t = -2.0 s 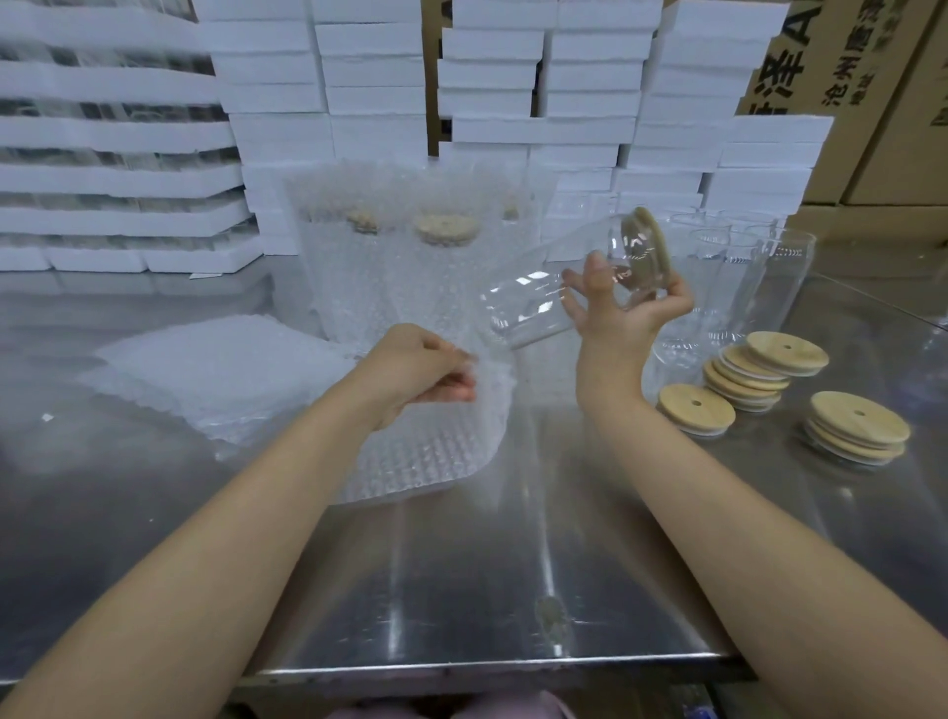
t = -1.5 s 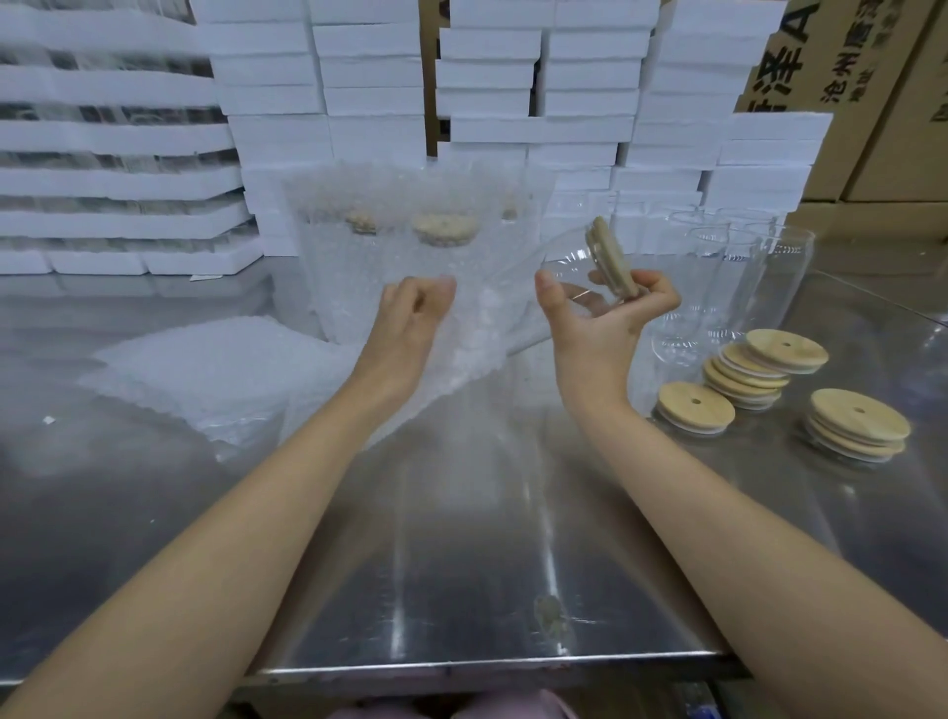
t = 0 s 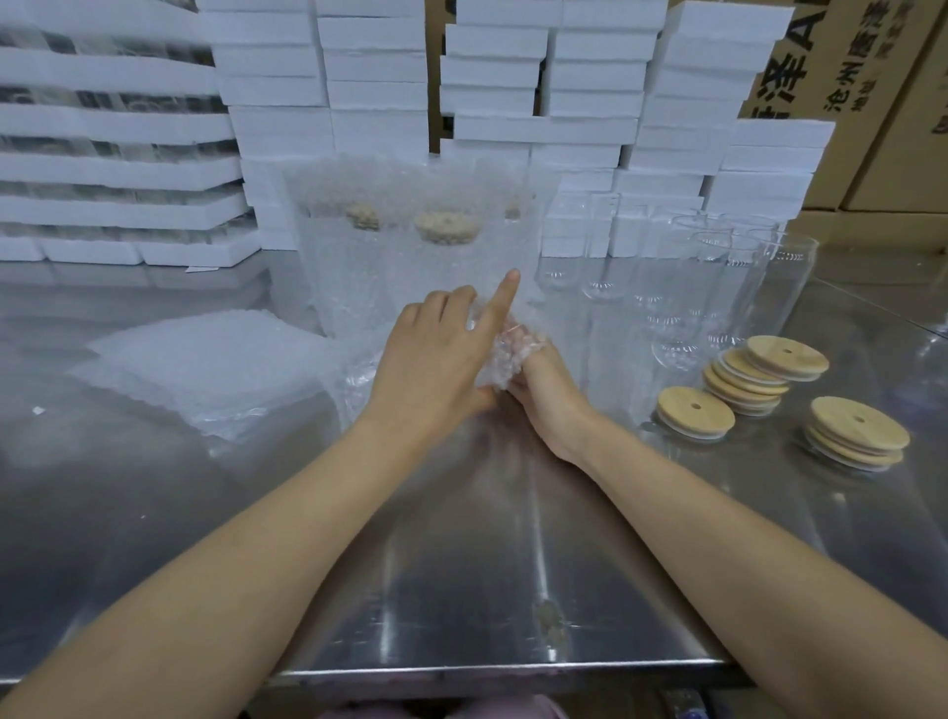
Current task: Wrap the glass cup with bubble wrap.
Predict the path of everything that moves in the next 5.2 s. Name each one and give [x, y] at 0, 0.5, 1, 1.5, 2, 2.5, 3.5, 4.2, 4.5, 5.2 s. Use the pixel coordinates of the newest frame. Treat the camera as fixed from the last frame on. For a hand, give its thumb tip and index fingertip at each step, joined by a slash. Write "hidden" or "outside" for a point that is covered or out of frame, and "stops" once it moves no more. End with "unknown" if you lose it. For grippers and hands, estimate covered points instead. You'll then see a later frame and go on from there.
glass cup with wooden lid: [444, 363] [467, 326] [493, 325] [494, 325] [451, 298] [491, 322] [499, 325] [578, 268] [563, 267] [520, 278]
bubble wrap bag: [422, 368] [476, 349] [494, 309] [500, 306] [464, 276] [502, 299] [501, 300] [578, 249] [563, 250] [521, 259]
left hand: [491, 379]/[507, 267] [479, 278]/[455, 258] [492, 282]/[468, 261] [507, 379]/[473, 294] [496, 340]/[453, 277] unknown
right hand: [491, 324]/[482, 327] [504, 296]/[481, 289] [542, 274]/[536, 278] [598, 263]/[544, 274] [527, 344]/[507, 337] [547, 293]/[515, 292] [482, 346]/[538, 289] [546, 271]/[613, 244] [536, 268]/[604, 237] [493, 285]/[561, 240]

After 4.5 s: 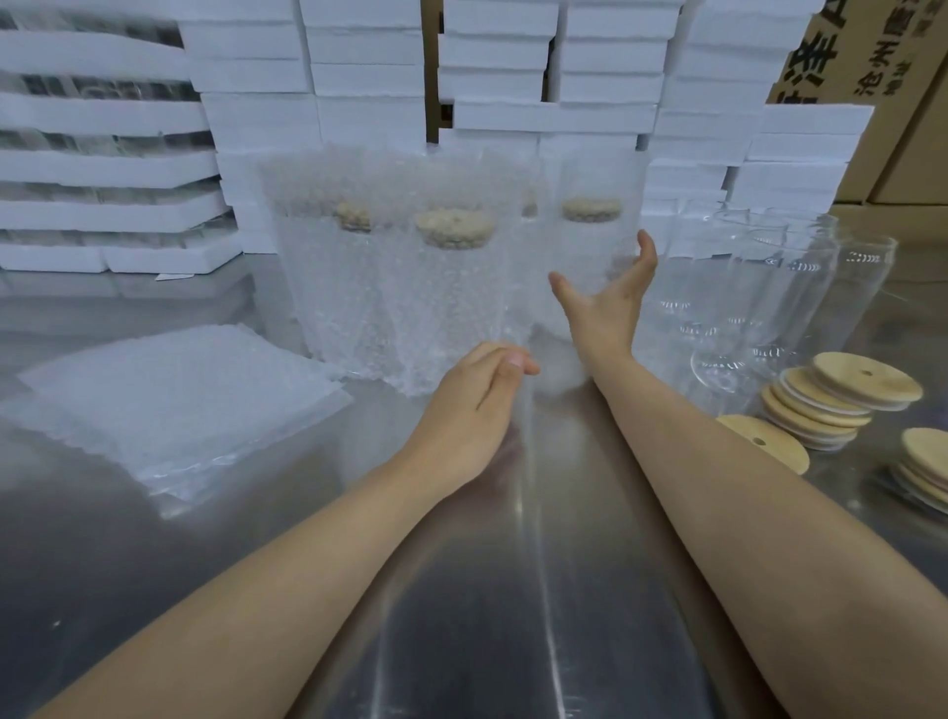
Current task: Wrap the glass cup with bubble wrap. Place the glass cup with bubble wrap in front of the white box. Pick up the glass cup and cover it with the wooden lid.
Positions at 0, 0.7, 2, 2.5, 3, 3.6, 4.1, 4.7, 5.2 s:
glass cup with wooden lid: [587, 271] [540, 286] [545, 273] stops
bubble wrap bag: [587, 252] [543, 265] [553, 257] stops
clear glass cup: hidden hidden hidden hidden [600, 243] [675, 251] [531, 297] [524, 319] [563, 324]
left hand: [508, 355]/[535, 373] [506, 360]/[500, 317] [566, 388]/[572, 328] [569, 387]/[578, 319] [558, 379]/[560, 301] [594, 386]/[545, 299] [572, 367]/[504, 318] [526, 333]/[513, 330] [538, 328]/[530, 320]
right hand: [554, 273]/[633, 236] [507, 296]/[586, 240] [594, 284]/[599, 259] unknown

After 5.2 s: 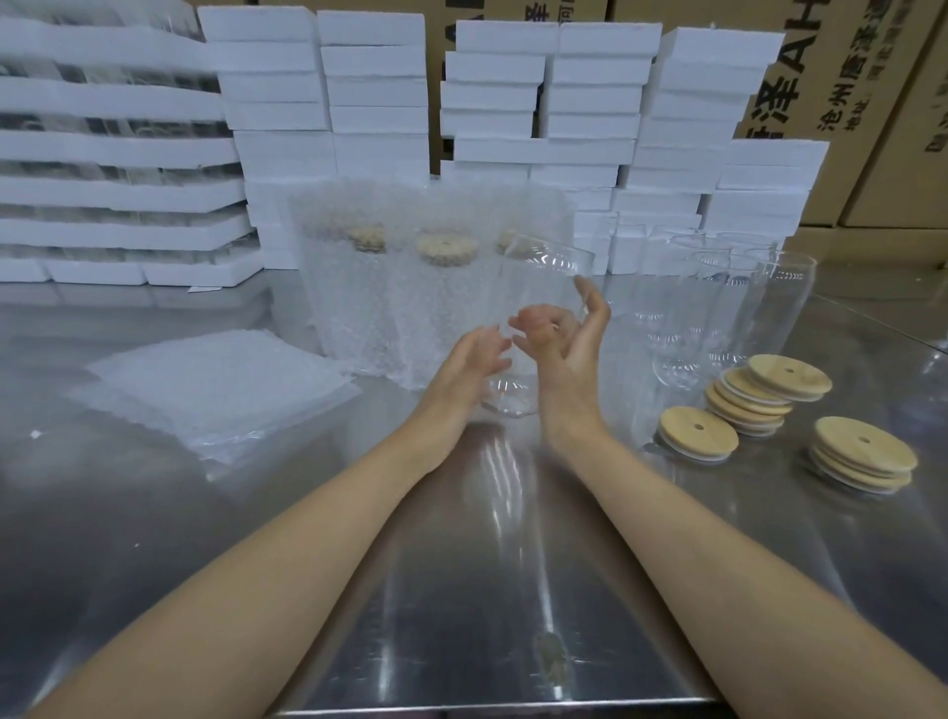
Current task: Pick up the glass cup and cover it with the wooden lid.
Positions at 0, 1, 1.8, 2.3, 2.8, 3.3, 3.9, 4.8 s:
clear glass cup: [530, 326] [508, 337] [479, 360] [512, 343] [518, 312] [503, 348] [502, 344] [530, 363]
round wooden lid: [698, 433] [698, 433] [698, 433] [698, 433] [698, 433] [698, 433] [661, 429] [615, 248]
left hand: [508, 328]/[508, 325] [456, 318]/[500, 360] [423, 324]/[467, 346] [348, 294]/[358, 307] [414, 318]/[438, 333] [521, 390]/[463, 310] [512, 382]/[463, 310] [531, 400]/[497, 316]
right hand: [523, 311]/[566, 279] [495, 329]/[526, 301] [444, 410]/[489, 302] [566, 266]/[510, 295] [549, 265]/[505, 288] [483, 348]/[515, 308] [624, 366]/[634, 367] [597, 247]/[608, 239]

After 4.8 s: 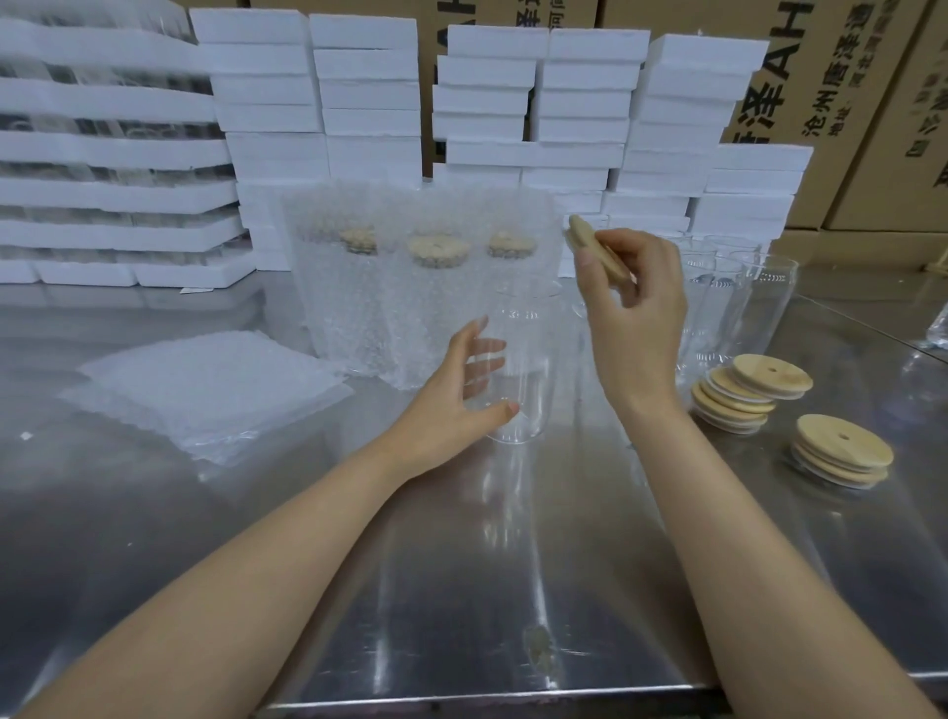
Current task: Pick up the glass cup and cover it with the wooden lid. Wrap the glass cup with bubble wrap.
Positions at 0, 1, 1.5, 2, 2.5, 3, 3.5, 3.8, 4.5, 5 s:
clear glass cup: [520, 363] [530, 363] [521, 358] [502, 352] [498, 351] [498, 349] [562, 309] [537, 318] [517, 332] [578, 305]
round wooden lid: [600, 251] [527, 281] [519, 280] [505, 273] [499, 275] [498, 275] [604, 246] [593, 256] [581, 313] [641, 279]
bubble wrap bag: hidden hidden hidden [215, 383] [206, 380] [339, 380] [371, 386] [379, 375] [381, 362] [487, 323]
left hand: [521, 399]/[488, 316] [542, 407]/[506, 321] [530, 397]/[492, 314] [472, 378]/[473, 355] [265, 388]/[261, 379] [369, 318]/[358, 358] [432, 405]/[431, 388] [434, 351]/[447, 365] [494, 362]/[504, 295] [513, 394]/[514, 284]
right hand: [584, 249]/[595, 242] [550, 277]/[522, 275] [512, 279]/[502, 270] [473, 370]/[537, 284] [469, 368]/[534, 281] [469, 367]/[536, 281] [523, 307]/[645, 249] [526, 291]/[607, 271] [524, 302]/[579, 321] [621, 269]/[654, 293]

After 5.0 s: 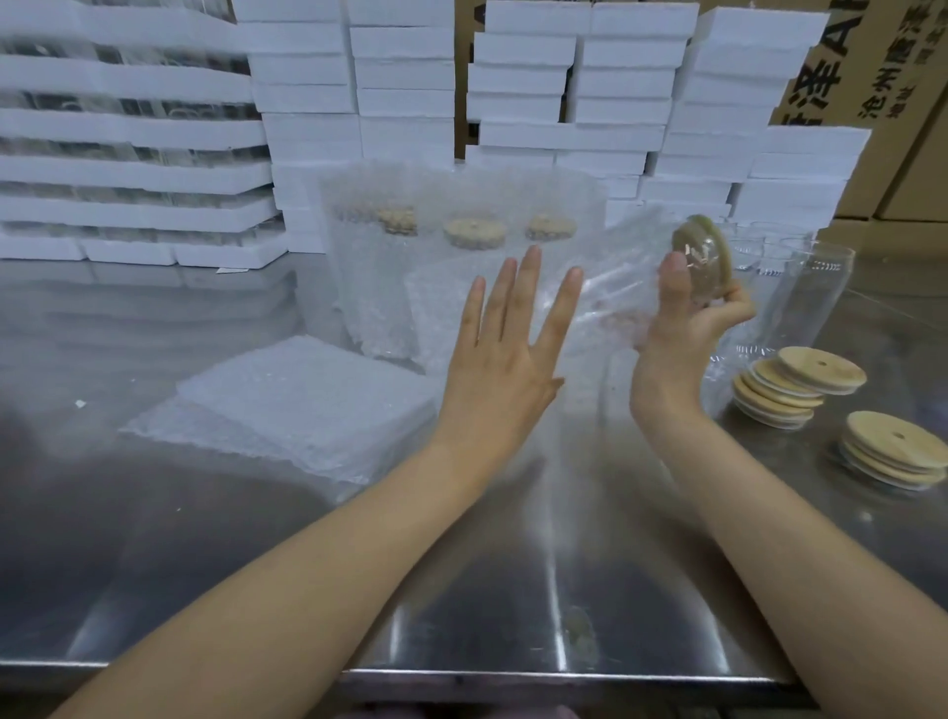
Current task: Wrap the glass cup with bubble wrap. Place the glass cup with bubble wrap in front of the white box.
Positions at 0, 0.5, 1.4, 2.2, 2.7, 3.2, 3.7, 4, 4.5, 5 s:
clear glass cup: [622, 289] [493, 332] [542, 326] [551, 344] [576, 338] [659, 305] [623, 274] [593, 258] [577, 257] [563, 254]
round wooden lid: [702, 259] [563, 329] [531, 250] [557, 264] [583, 261] [669, 244] [633, 226] [595, 217] [579, 217] [565, 215]
bubble wrap bag: [533, 304] [493, 335] [549, 325] [563, 313] [564, 310] [657, 274] [625, 254] [605, 241] [588, 240] [577, 237]
left hand: [549, 379]/[557, 266] [489, 369]/[523, 281] [540, 319]/[501, 284] [553, 364]/[529, 311] [518, 317]/[524, 315] [481, 341]/[486, 309] [488, 345]/[498, 290] [455, 356]/[495, 278] [434, 351]/[481, 277] [413, 348]/[458, 276]
right hand: [672, 252]/[702, 278] [566, 302]/[529, 309] [567, 287]/[550, 262] [556, 310]/[572, 277] [530, 354]/[559, 299] [605, 297]/[703, 271] [585, 271]/[664, 253] [580, 261]/[615, 251] [573, 261]/[606, 265] [548, 258]/[585, 256]

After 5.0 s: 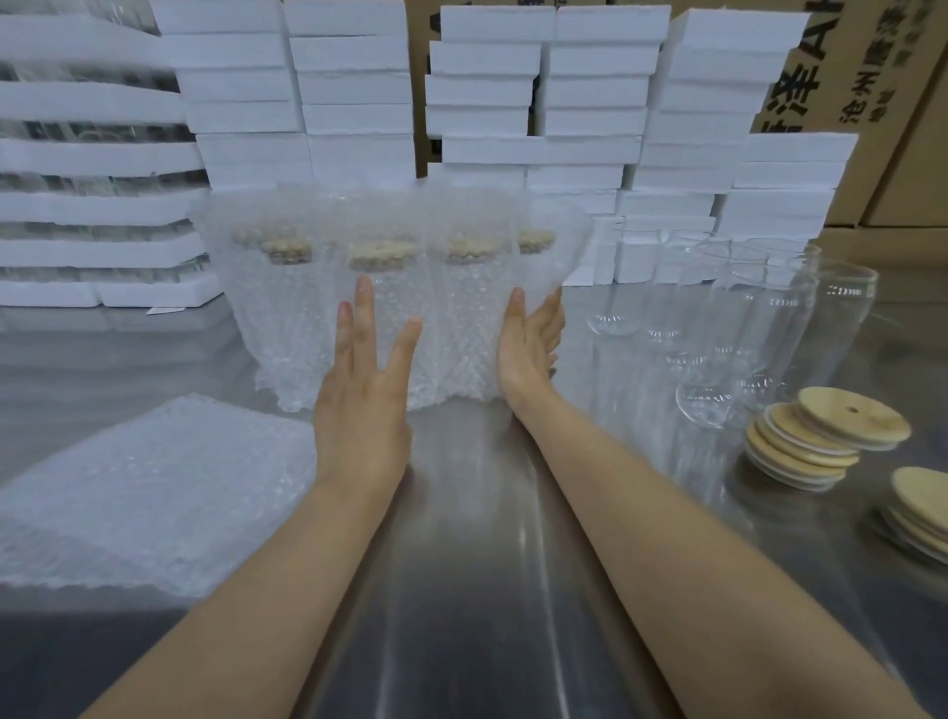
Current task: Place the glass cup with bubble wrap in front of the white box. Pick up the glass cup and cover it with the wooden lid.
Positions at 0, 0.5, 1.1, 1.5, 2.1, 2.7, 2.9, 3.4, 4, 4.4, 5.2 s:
clear glass cup: [533, 289] [548, 306] stops
bubble wrap bag: [548, 271] [566, 289] stops
clear glass cup: [723, 342] [723, 342] [724, 335] [721, 343] [520, 373] [509, 354] [506, 350] [480, 378] [525, 343] [559, 322] [465, 362]
left hand: [360, 406]/[410, 317] [428, 423]/[440, 390] [315, 415]/[299, 418] [393, 419]/[384, 428] [539, 459]/[477, 372] [489, 405]/[519, 384] [448, 377]/[469, 386] [418, 357]/[452, 358] [433, 351]/[473, 363] [470, 376]/[502, 363] [510, 417]/[458, 362]
right hand: [519, 289]/[562, 284] [542, 391]/[541, 362] [679, 338]/[805, 284] [678, 346]/[824, 289] [500, 354]/[563, 301] [547, 328]/[494, 340] [509, 356]/[535, 337] [436, 446]/[501, 316] [525, 332]/[596, 287] [596, 321]/[487, 351] [519, 323]/[496, 324]

